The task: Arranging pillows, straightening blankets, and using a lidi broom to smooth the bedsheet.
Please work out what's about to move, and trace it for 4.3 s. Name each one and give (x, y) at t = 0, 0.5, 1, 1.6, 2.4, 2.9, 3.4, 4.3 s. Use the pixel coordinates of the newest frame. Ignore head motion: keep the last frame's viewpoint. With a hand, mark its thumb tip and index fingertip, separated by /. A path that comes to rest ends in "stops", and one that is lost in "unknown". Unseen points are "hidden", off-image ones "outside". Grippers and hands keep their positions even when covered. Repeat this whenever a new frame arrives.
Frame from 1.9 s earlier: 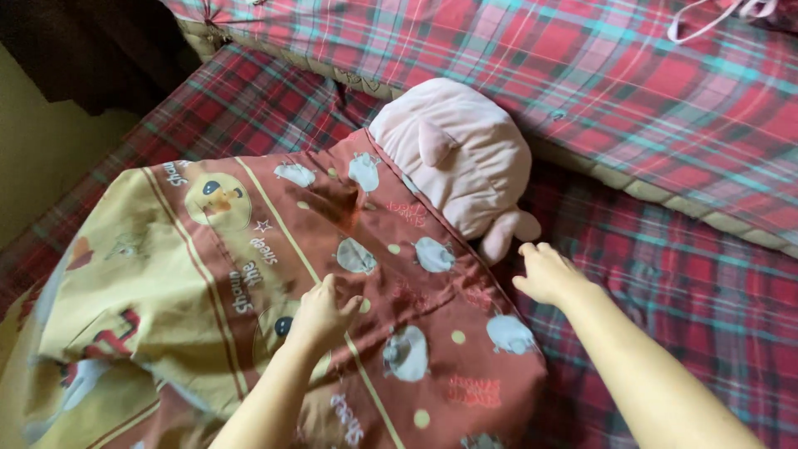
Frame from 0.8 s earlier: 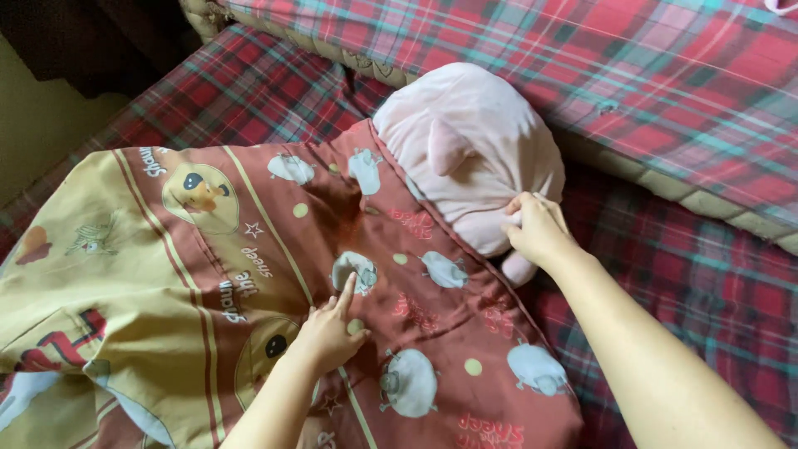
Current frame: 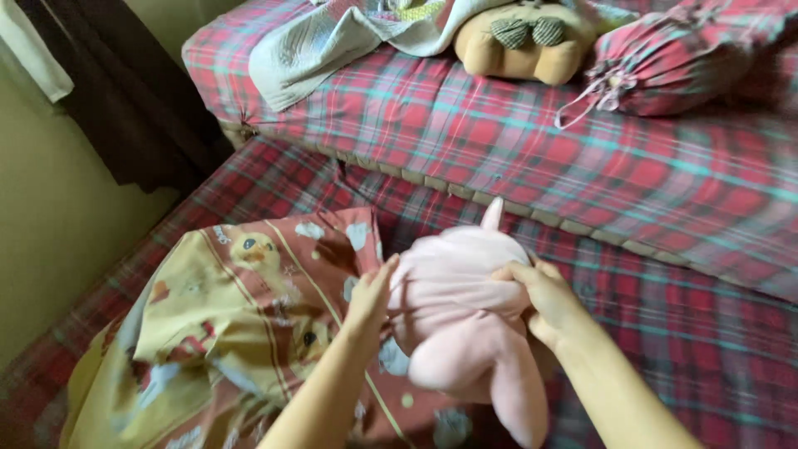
pink plush toy pillow: (464, 312) (551, 332) (741, 435) outside outside outside outside outside
left hand: (394, 253)/(397, 262) (455, 319)/(452, 327) outside outside outside outside outside outside
right hand: (505, 269)/(503, 261) (718, 368)/(687, 325) outside outside outside outside outside outside

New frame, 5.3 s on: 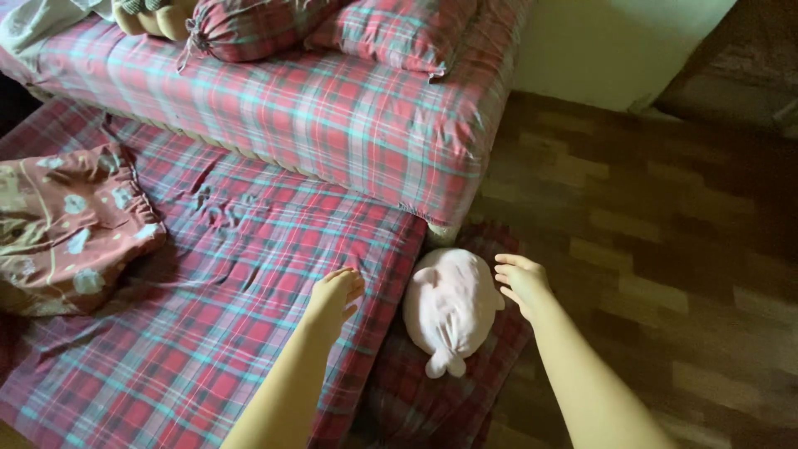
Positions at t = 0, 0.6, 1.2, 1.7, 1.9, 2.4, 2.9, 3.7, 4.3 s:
left hand: (353, 273)/(355, 269) (163, 290)/(178, 274) outside outside outside outside outside outside outside
right hand: (501, 267)/(497, 256) (400, 211)/(392, 206) (175, 242)/(191, 229) (88, 248)/(106, 235) (70, 239)/(86, 230) (49, 244)/(68, 237) outside/(29, 276) outside outside/(18, 211)

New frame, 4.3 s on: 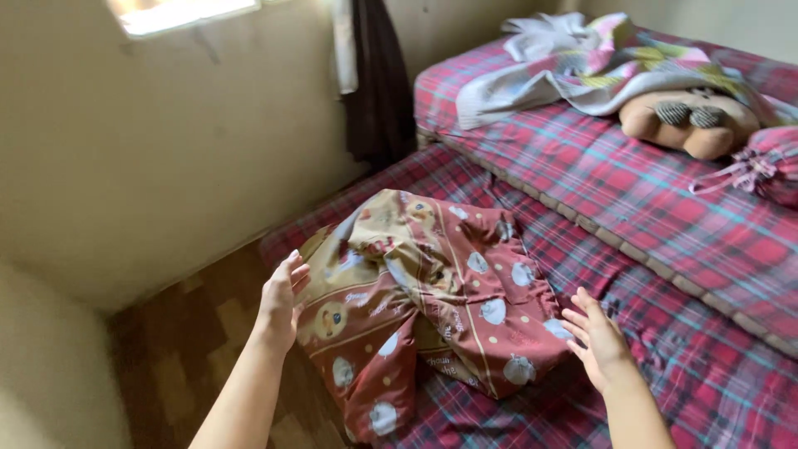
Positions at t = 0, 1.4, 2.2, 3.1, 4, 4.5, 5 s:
red and yellow Shaun the Sheep blanket: (418, 299) (418, 299) (404, 276) (373, 233) (374, 233) (411, 226) (423, 214)
left hand: (293, 255)/(300, 257) (347, 263)/(340, 250) (366, 240)/(369, 238) (406, 163)/(409, 157) (376, 235)/(386, 164) (416, 180)/(426, 178) (411, 113)/(437, 125)
right hand: (584, 292)/(573, 299) (496, 359)/(505, 380) (402, 265)/(407, 270) (386, 213)/(446, 204) (386, 147)/(414, 158) (431, 130)/(481, 154) (409, 215)/(453, 209)

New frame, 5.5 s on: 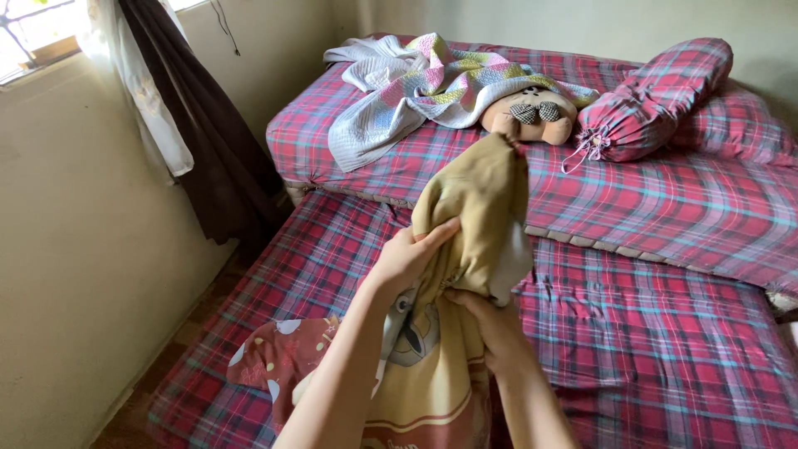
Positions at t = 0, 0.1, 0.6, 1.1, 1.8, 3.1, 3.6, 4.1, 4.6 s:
red and yellow Shaun the Sheep blanket: (430, 312) (428, 319) (436, 308) (432, 310) (423, 276) (456, 326) (445, 316) (449, 324) (541, 351)
left hand: (454, 226)/(445, 240) (442, 232)/(434, 243) (418, 353)/(380, 269) (438, 364)/(403, 275) (388, 243)/(388, 201) (466, 322)/(443, 285) (454, 312)/(441, 279) (463, 309)/(458, 278) (552, 341)/(546, 307)
right hand: (450, 296)/(458, 273) (448, 294)/(455, 276) (483, 255)/(492, 244) (499, 250)/(489, 244) (520, 250)/(501, 246) (508, 276)/(502, 271) (507, 281)/(505, 269) (523, 292)/(526, 288) (626, 322)/(614, 313)

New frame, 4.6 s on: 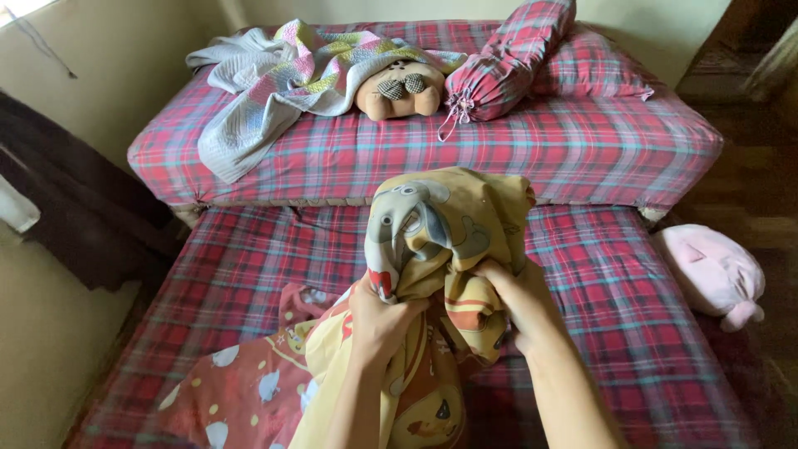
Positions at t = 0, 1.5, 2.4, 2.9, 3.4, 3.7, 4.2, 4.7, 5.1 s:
red and yellow Shaun the Sheep blanket: (418, 312) (439, 350) (400, 365) (391, 360) (383, 374) (390, 370) (402, 312) (429, 280) (459, 276)
left hand: (422, 300)/(413, 270) (427, 341)/(410, 335) (376, 356)/(357, 346) (374, 363)/(315, 358) (368, 380)/(333, 379) (367, 374)/(363, 371) (384, 308)/(370, 305) (406, 268)/(380, 259) (443, 260)/(411, 248)
right hand: (478, 264)/(476, 257) (436, 313)/(437, 296) (415, 331)/(424, 295) (420, 337)/(419, 293) (410, 338)/(421, 293) (396, 345)/(390, 339) (424, 292)/(422, 290) (459, 247)/(455, 243) (497, 243)/(490, 239)

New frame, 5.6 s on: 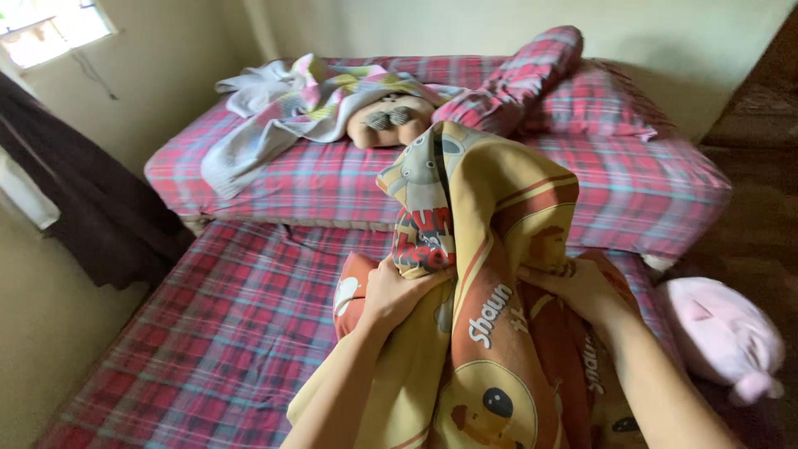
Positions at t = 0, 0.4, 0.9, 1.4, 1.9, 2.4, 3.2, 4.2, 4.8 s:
red and yellow Shaun the Sheep blanket: (476, 299) (594, 324) (642, 353) (622, 335) (604, 322) (674, 325) outside outside outside
left hand: (449, 274)/(433, 259) (574, 295)/(542, 276) (623, 317)/(590, 298) (597, 301)/(574, 282) (580, 295)/(556, 281) (653, 297)/(621, 285) outside outside outside
right hand: (523, 276)/(524, 268) (649, 296)/(638, 285) (696, 316)/(678, 298) (679, 318)/(667, 306) (665, 313)/(662, 296) (727, 307)/(707, 294) outside outside outside

